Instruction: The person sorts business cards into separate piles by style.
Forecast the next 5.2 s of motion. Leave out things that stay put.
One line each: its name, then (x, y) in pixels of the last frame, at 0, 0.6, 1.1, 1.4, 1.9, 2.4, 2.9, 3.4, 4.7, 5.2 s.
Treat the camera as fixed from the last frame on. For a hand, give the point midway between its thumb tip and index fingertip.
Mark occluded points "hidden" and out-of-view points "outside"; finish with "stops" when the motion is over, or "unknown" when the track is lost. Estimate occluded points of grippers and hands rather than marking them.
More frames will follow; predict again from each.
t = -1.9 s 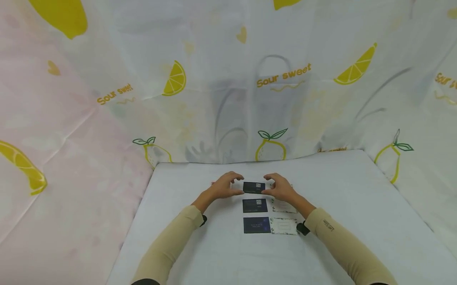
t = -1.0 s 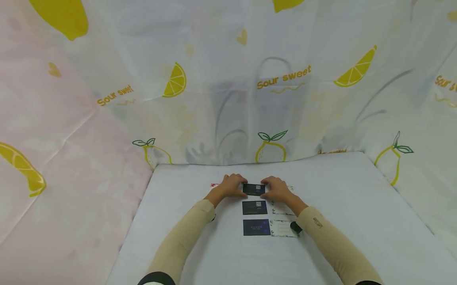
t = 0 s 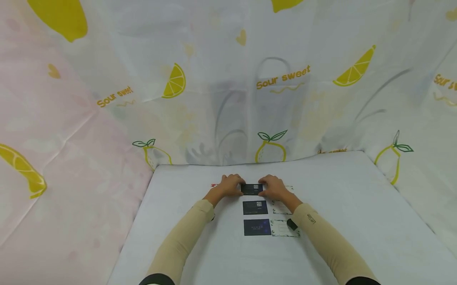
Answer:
left hand: (241, 190) (240, 190) (240, 190) (240, 190) (240, 190) (243, 185) (244, 192) (243, 201) (245, 206) (243, 207)
right hand: (254, 188) (254, 189) (254, 188) (255, 189) (254, 189) (254, 187) (259, 191) (259, 196) (257, 205) (256, 208)

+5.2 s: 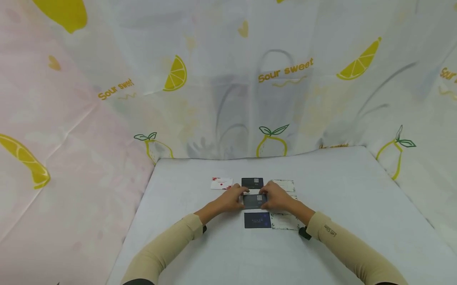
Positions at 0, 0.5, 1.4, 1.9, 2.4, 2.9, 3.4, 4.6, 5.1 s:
dark business card with QR code: (255, 201) (255, 199) (253, 193) (253, 193) (253, 191) (253, 186) stops
left hand: (244, 201) (244, 199) (242, 196) (242, 194) (243, 192) (243, 188) stops
right hand: (257, 203) (256, 196) (254, 194) (254, 194) (254, 192) (254, 188) (255, 183) stops

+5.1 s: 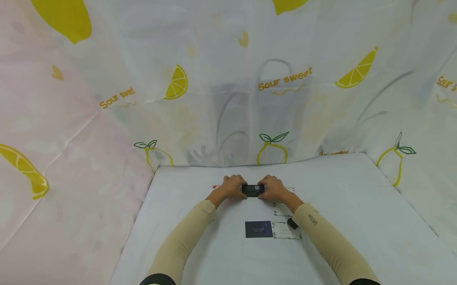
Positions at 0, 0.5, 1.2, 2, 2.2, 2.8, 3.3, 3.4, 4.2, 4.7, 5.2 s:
left hand: (244, 192) (243, 192) (243, 192) (244, 188) (244, 190) (243, 202) (244, 210) (244, 212) (247, 221) (248, 226) (248, 228)
right hand: (254, 191) (255, 191) (255, 191) (258, 189) (260, 191) (263, 199) (262, 204) (261, 205) (262, 213) (261, 218) (261, 226)

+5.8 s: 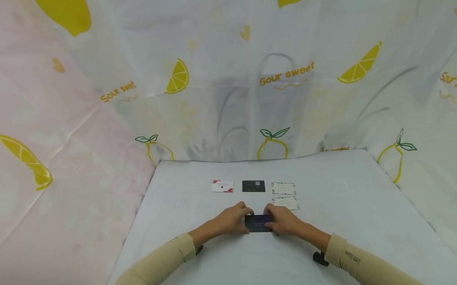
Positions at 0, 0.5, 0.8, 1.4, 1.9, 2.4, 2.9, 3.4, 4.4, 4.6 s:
navy blue business card: (258, 223) (258, 216) (257, 215) (254, 206) (254, 192) (253, 183) stops
left hand: (248, 225) (246, 218) (246, 216) (244, 206) (244, 193) (244, 184) (244, 186) stops
right hand: (261, 221) (262, 213) (261, 211) (257, 208) (256, 194) (255, 184) stops

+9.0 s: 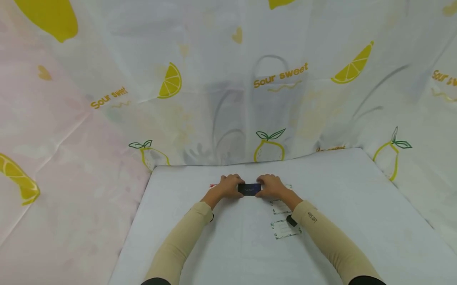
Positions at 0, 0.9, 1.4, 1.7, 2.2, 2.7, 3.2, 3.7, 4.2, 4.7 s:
left hand: (241, 191) (243, 188) (255, 185) (264, 186) (270, 187) stops
right hand: (252, 189) (256, 187) (272, 188) (280, 187) (285, 188) stops

